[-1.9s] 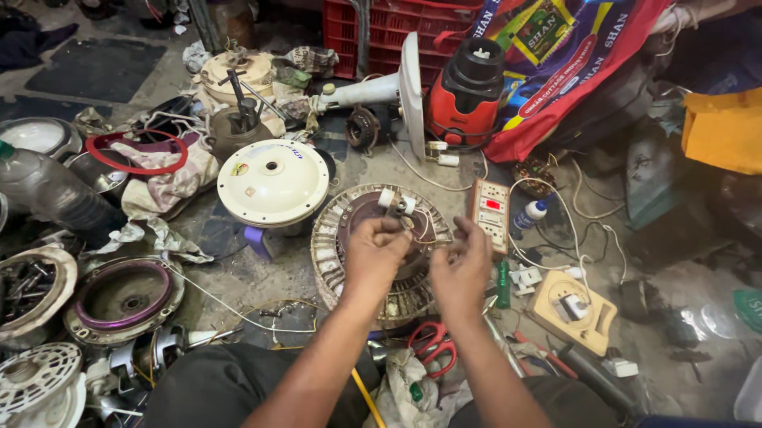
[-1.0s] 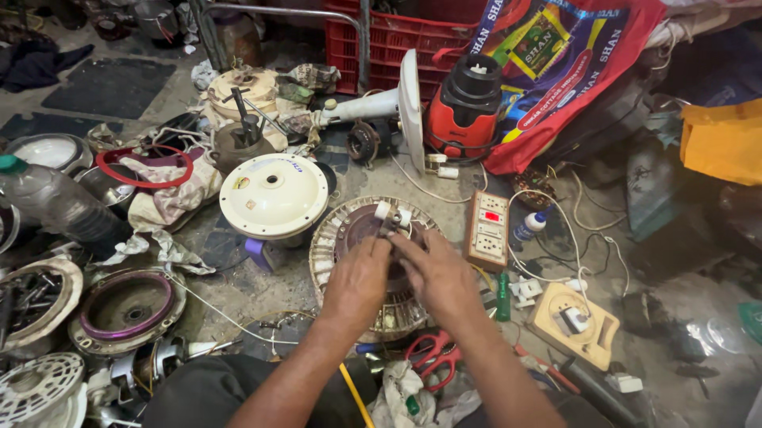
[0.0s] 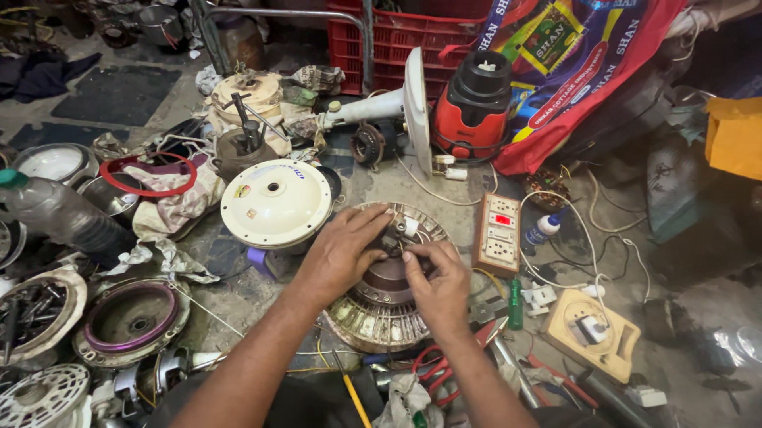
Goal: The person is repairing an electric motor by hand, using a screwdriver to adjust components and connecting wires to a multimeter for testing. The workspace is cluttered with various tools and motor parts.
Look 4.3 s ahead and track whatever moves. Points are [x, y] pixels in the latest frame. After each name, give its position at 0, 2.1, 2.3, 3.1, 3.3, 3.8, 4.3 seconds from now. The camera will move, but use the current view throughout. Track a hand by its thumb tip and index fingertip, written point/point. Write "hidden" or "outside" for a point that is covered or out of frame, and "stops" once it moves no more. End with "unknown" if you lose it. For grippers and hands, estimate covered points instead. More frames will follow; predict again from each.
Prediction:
dirty off-white rag: [407, 405] [407, 405] [407, 405] [152, 336] [164, 348] [243, 323] [243, 323]
long yellow-shaft screwdriver: [358, 403] [358, 403] [358, 403] outside outside outside outside
left hand: [381, 258]/[387, 215] [340, 306]/[336, 284] [372, 377]/[372, 355] [61, 381]/[53, 354] [88, 387]/[59, 367] outside/[285, 403] [183, 384]/[196, 339]

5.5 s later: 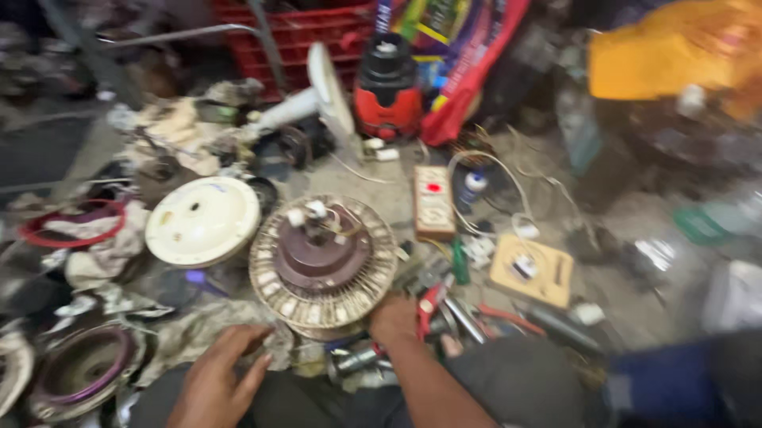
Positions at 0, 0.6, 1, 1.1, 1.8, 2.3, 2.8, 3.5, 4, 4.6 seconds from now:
maroon ceiling fan motor: [321, 250] [331, 243] [341, 247] [343, 257] [364, 249] [364, 252] [361, 258] [358, 260] [366, 254] [367, 258]
green-handled screwdriver: hidden hidden hidden [413, 246] [409, 160] [382, 191] [358, 211] [329, 224] [323, 209] [355, 188]
left hand: [269, 358]/[267, 329] [325, 215]/[315, 198] [316, 206]/[312, 206] [310, 201]/[309, 207] [335, 187]/[350, 200] [323, 193]/[337, 211] [329, 195]/[340, 216] [330, 195]/[341, 214] [333, 192]/[344, 211] [331, 198]/[349, 207]
right hand: [372, 315]/[375, 310] [362, 290]/[369, 284] [386, 255]/[398, 261] [407, 251]/[420, 255] [405, 181]/[404, 168] [378, 199]/[408, 147] [357, 220]/[371, 180] [327, 227]/[317, 206] [322, 214]/[319, 193] [345, 197]/[332, 177]

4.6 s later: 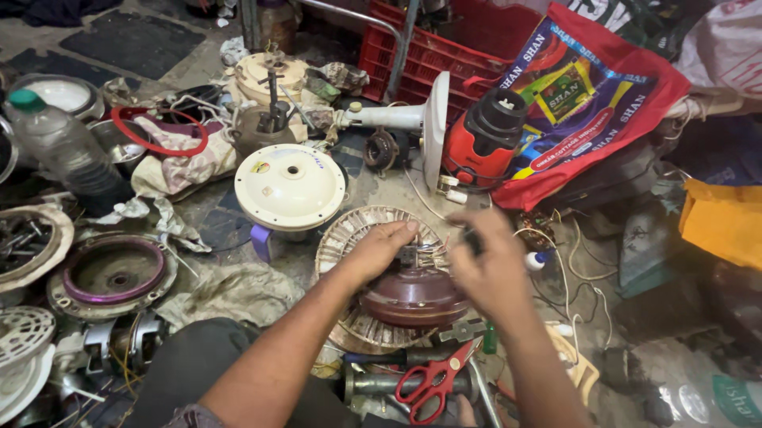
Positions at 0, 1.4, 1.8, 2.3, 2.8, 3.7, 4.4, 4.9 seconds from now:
maroon ceiling fan motor: [412, 294] [405, 293] [398, 294] [400, 293] [400, 296] [403, 300] [401, 301] [392, 302]
green-handled screwdriver: [469, 239] [452, 254] [439, 257] [433, 260] [431, 259] [426, 257] [447, 262] [430, 266]
right hand: [454, 242]/[450, 218] [431, 244]/[435, 237] [421, 258]/[422, 245] [418, 259]/[419, 246] [418, 260]/[422, 246] [416, 263]/[418, 243] [428, 249]/[431, 239] [413, 258]/[415, 248]

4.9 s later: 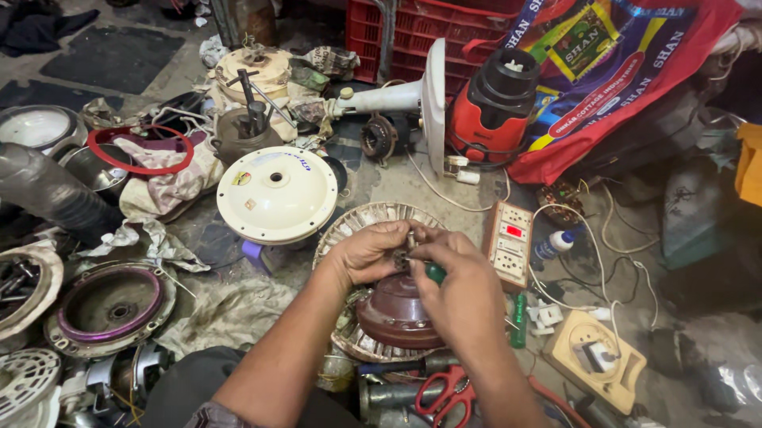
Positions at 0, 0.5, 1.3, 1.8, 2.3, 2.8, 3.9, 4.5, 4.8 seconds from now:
maroon ceiling fan motor: [402, 309] [405, 307] [412, 305] [417, 305] [415, 311] [422, 308] [411, 310] [414, 317] [413, 317]
green-handled screwdriver: [436, 272] [436, 270] [439, 260] [493, 284] [504, 290] [525, 285] [461, 265] [518, 284] [551, 294]
left hand: [405, 227]/[424, 232] [409, 229]/[425, 232] [412, 225]/[430, 232] [423, 232]/[432, 241] [436, 235]/[450, 249] [442, 240]/[443, 248] [424, 241]/[422, 229] [422, 254]/[423, 240] [428, 250]/[428, 239]
right hand: [416, 264]/[417, 252] [416, 262]/[419, 249] [423, 260]/[422, 246] [481, 267]/[479, 243] [497, 272]/[502, 252] [513, 262]/[523, 241] [440, 250]/[444, 239] [439, 257]/[443, 246] [440, 256]/[443, 245]

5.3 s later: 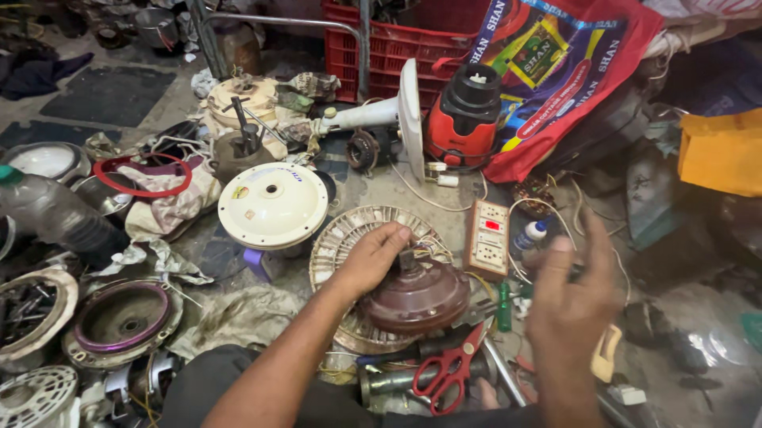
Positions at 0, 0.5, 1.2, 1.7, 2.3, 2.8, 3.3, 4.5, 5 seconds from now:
green-handled screwdriver: [569, 273] [478, 294] [457, 284] [444, 269] [439, 258] [438, 266] [550, 241] [443, 248] [435, 250]
right hand: [560, 247]/[580, 223] [477, 300]/[490, 278] [453, 290]/[458, 269] [439, 279]/[449, 256] [432, 268]/[448, 250] [431, 274]/[439, 250] [551, 244]/[594, 197] [422, 253]/[425, 245] [416, 255]/[421, 244]

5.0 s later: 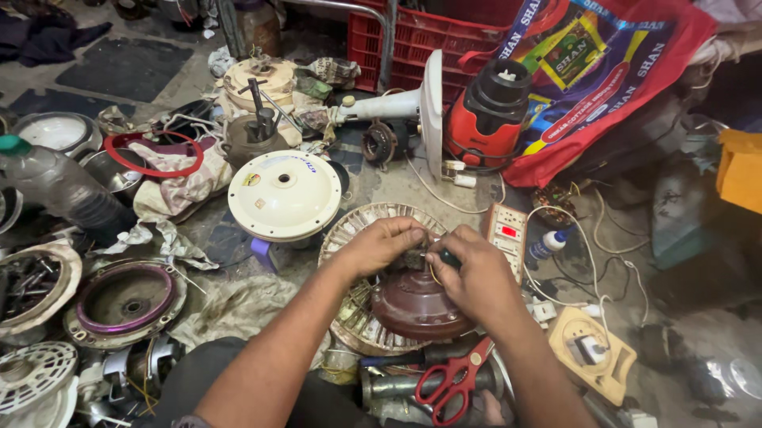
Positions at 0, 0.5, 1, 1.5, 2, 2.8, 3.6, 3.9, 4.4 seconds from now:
green-handled screwdriver: [450, 258] [473, 248] [562, 286] [497, 298] [491, 292] [471, 283] [496, 292] [487, 303] [481, 304]
right hand: [430, 261]/[436, 250] [433, 257]/[460, 222] [601, 251]/[590, 252] [497, 307]/[507, 293] [494, 298]/[500, 286] [455, 292]/[464, 268] [488, 294]/[489, 277] [476, 313]/[474, 289] [470, 312]/[469, 287]

